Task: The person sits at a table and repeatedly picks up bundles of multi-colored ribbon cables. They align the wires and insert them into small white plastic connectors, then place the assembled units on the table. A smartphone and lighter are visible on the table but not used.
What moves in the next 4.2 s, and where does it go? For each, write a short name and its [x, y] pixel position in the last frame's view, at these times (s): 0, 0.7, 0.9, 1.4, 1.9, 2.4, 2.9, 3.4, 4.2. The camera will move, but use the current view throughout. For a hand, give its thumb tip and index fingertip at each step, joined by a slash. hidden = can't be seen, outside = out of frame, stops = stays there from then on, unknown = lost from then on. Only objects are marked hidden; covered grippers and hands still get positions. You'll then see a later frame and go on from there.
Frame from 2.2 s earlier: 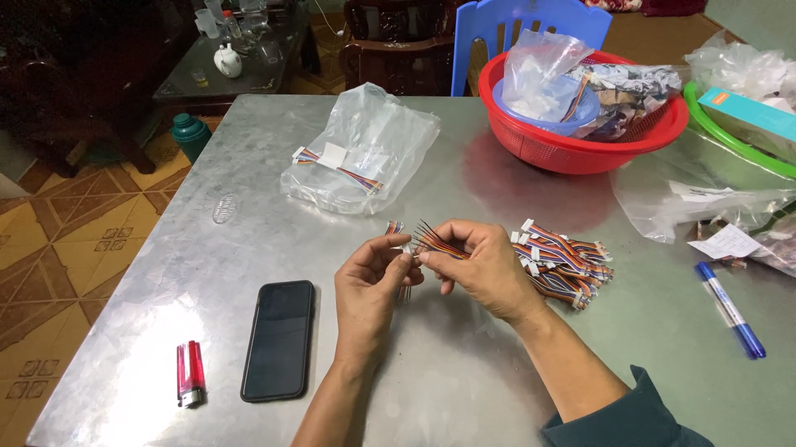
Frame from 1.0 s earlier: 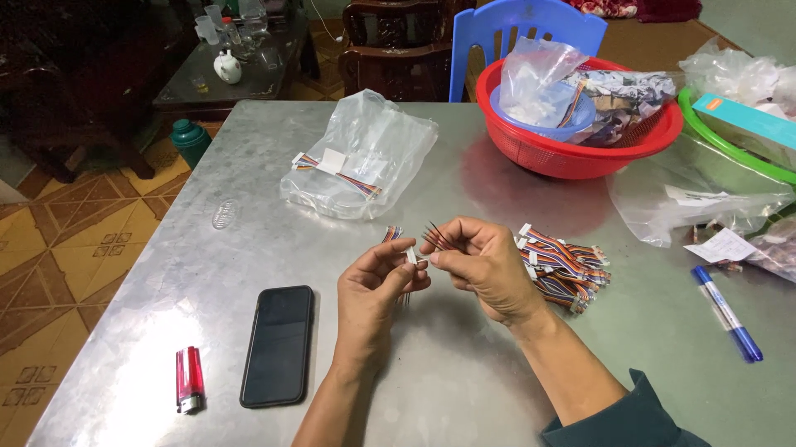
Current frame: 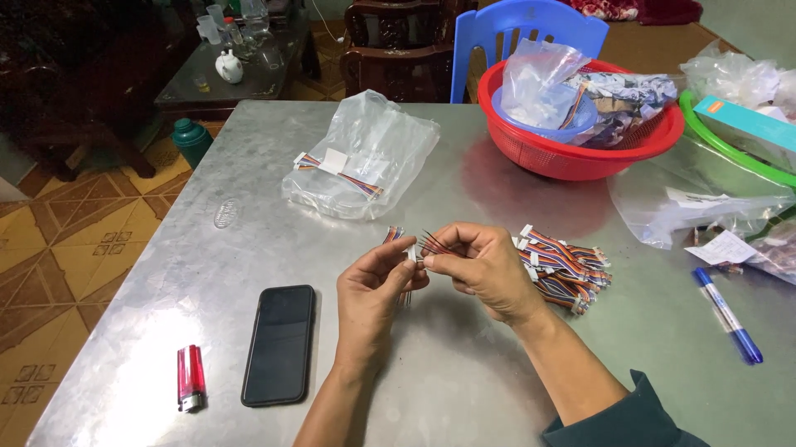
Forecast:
right hand: [420, 264]/[430, 261] [421, 262]/[428, 258] [418, 262]/[426, 255] [429, 254]/[433, 255] [436, 261]/[434, 258] [422, 261]/[430, 259] [422, 262]/[424, 256] [421, 260]/[424, 258] [430, 255]/[431, 256]

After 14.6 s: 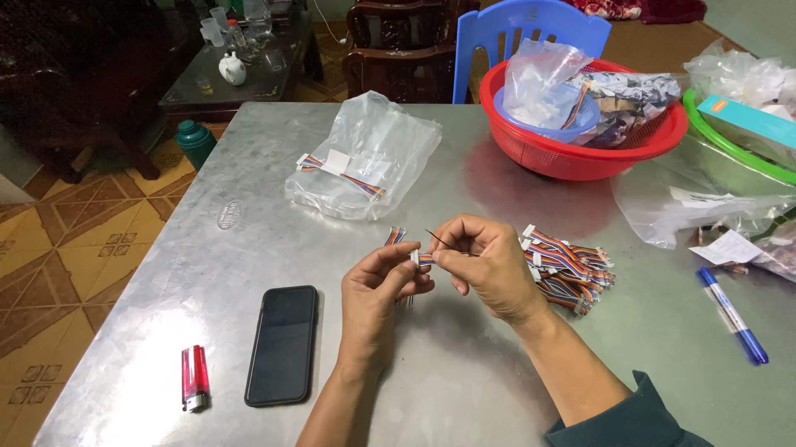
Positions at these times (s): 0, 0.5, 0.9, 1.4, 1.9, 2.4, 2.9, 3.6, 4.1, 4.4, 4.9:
multi-colored ribbon cable: [432, 260] [431, 261] [430, 259] [429, 259] [429, 260] [431, 261] [431, 259] [430, 261] [427, 257] [432, 256] [548, 244]
small white plastic connector: [415, 257] [415, 256] [413, 255] [415, 256] [414, 258] [418, 256] [416, 256] [418, 257] [412, 255] [412, 254] [529, 233]
left hand: [413, 263]/[419, 246] [412, 263]/[418, 245] [411, 261]/[418, 244] [412, 262]/[418, 245] [411, 263]/[419, 249] [416, 257]/[420, 250] [412, 259]/[421, 245] [414, 260]/[422, 246] [412, 263]/[413, 245] [409, 262]/[406, 242] [408, 280]/[406, 290]
right hand: [435, 254]/[442, 260] [431, 258]/[445, 266] [428, 254]/[432, 259] [428, 255]/[431, 260] [423, 255]/[433, 262] [429, 253]/[436, 260] [432, 253]/[442, 261] [429, 256]/[436, 263] [427, 262]/[431, 264] [427, 258]/[431, 265] [541, 253]/[544, 258]

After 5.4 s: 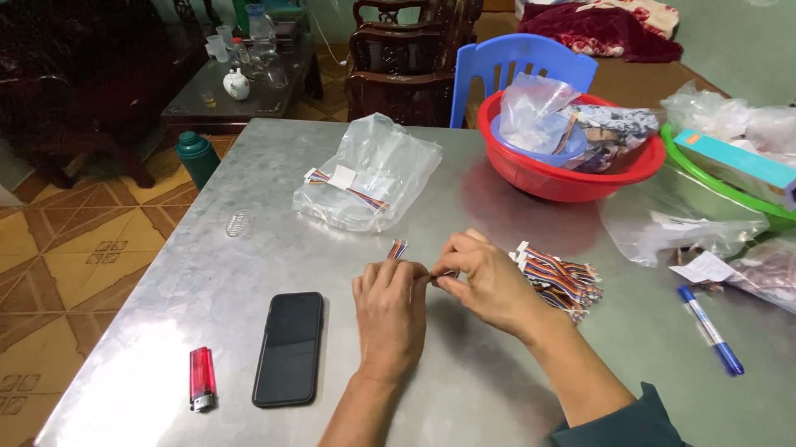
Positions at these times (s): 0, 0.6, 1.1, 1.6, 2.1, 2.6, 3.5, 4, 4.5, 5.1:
multi-colored ribbon cable: [430, 277] [417, 253] [428, 255] [435, 263] [430, 252] [432, 249] [461, 238] [454, 243] [449, 250] [451, 255]
left hand: [425, 274]/[423, 281] [422, 273]/[423, 277] [433, 277]/[440, 281] [440, 287]/[442, 292] [431, 277]/[426, 276] [418, 269]/[426, 267] [382, 283]/[386, 269] [422, 297]/[419, 287] [417, 278]/[414, 275] [412, 266]/[414, 252]
right hand: [437, 284]/[432, 281] [421, 265]/[419, 262] [424, 271]/[429, 277] [428, 255]/[434, 254] [416, 271]/[423, 268] [421, 258]/[427, 263] [452, 229]/[452, 234] [444, 244]/[444, 245] [436, 257]/[440, 260] [428, 264]/[432, 258]

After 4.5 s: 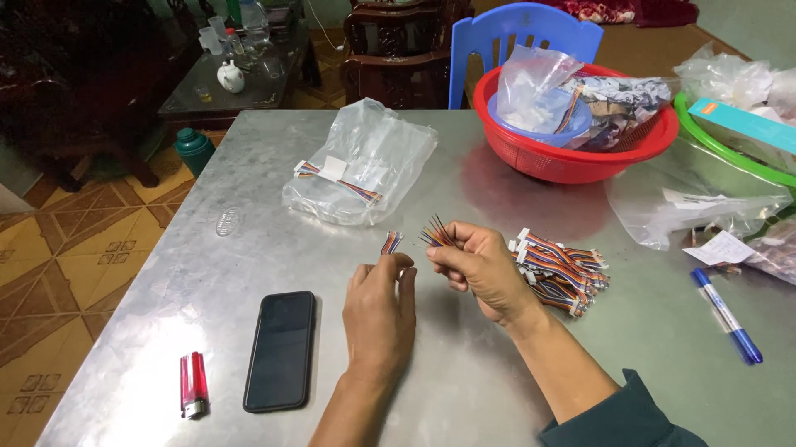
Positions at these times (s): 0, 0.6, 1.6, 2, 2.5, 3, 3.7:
multi-colored ribbon cable: [444, 242] [444, 248] [443, 253] [442, 254] [434, 256] [440, 251] [443, 251]
left hand: [409, 273]/[407, 270] [401, 261]/[405, 246] [404, 263]/[405, 239] [406, 265]/[406, 241] [409, 269]/[404, 248] [408, 260]/[407, 252] [409, 268]/[410, 245]
right hand: [428, 251]/[432, 253] [419, 259]/[424, 253] [421, 267]/[420, 260] [416, 268]/[418, 261] [416, 272]/[416, 269] [414, 260]/[416, 254] [426, 262]/[425, 261]

